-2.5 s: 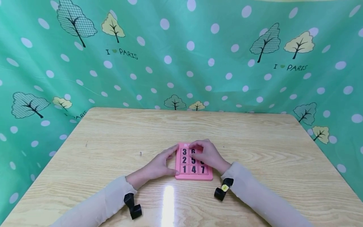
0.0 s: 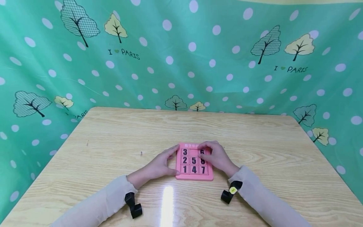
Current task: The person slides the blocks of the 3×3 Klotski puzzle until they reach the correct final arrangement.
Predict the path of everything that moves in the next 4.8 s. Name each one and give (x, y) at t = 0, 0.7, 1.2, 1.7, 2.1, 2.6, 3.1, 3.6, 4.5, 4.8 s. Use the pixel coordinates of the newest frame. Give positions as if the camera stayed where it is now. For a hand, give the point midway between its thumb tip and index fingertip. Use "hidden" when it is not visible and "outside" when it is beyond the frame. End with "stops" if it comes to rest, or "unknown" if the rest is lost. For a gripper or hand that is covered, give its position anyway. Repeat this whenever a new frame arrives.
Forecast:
pink number 3 tile: (185, 152) (185, 152) (185, 152) (185, 152) (185, 152) (185, 152) (185, 152) (185, 152) (192, 153) (194, 152)
right hand: (196, 153) (196, 152) (190, 152) (182, 152) (180, 151) (179, 152) (179, 152) (179, 152) (186, 153) (187, 153)

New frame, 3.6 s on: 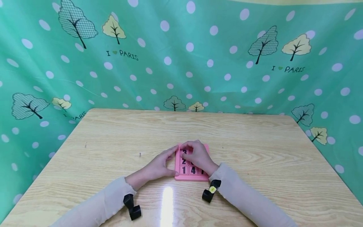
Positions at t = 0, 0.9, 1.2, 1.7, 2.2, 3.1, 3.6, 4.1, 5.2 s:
pink number 3 tile: (184, 153) (191, 153) stops
pink number 2 tile: (184, 161) (184, 161) (184, 161) (184, 161) (184, 161) (184, 160) (184, 157) (184, 153) (184, 153)
right hand: (178, 153) (184, 153) (186, 153) (186, 155) (186, 160) (185, 160) (185, 157) (185, 154) (186, 163)

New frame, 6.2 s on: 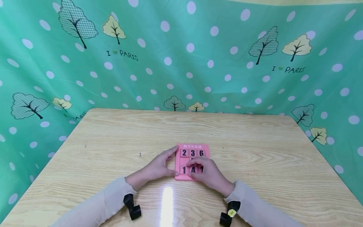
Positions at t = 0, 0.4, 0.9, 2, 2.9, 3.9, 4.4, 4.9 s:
pink number 1 tile: (184, 170) (184, 170) (184, 166) (184, 161) stops
right hand: (186, 172) (186, 171) (185, 167) (186, 164) (197, 173) (195, 173) stops

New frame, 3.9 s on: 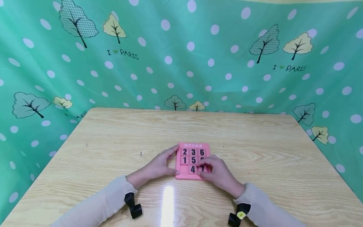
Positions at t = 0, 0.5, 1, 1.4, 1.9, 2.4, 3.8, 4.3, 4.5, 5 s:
pink number 4 tile: (193, 170) (193, 169) (190, 169) (186, 169) stops
pink number 7 tile: (203, 169) (203, 169) (203, 169) (203, 169) (203, 169) (203, 169) (200, 169) (195, 170) stops
right hand: (195, 172) (195, 172) (193, 171) (188, 171) (187, 170) (201, 169) (202, 172) (198, 172) (197, 172) (199, 168)

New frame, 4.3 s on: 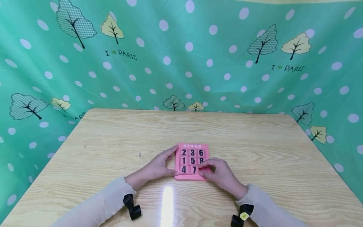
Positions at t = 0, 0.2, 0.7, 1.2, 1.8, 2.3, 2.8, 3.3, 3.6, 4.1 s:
pink number 8 tile: (201, 161) (201, 161) (201, 161) (201, 161) (202, 163) (202, 166) (202, 170) stops
right hand: (197, 172) (196, 173) (198, 169) (204, 163) (204, 164) (204, 167) (204, 172) (205, 166) (205, 160) (203, 155)

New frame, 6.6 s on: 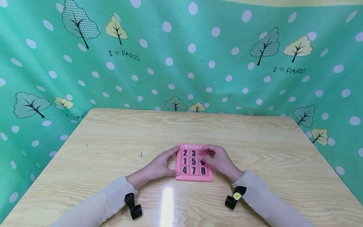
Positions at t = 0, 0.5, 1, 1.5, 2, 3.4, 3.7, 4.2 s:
pink number 3 tile: (193, 153) (193, 153) (193, 153) (194, 153) (197, 153) (202, 154) hidden hidden
right hand: (197, 155) (191, 152) (188, 154) (187, 154) (190, 154) (189, 153) (185, 153) (182, 152)

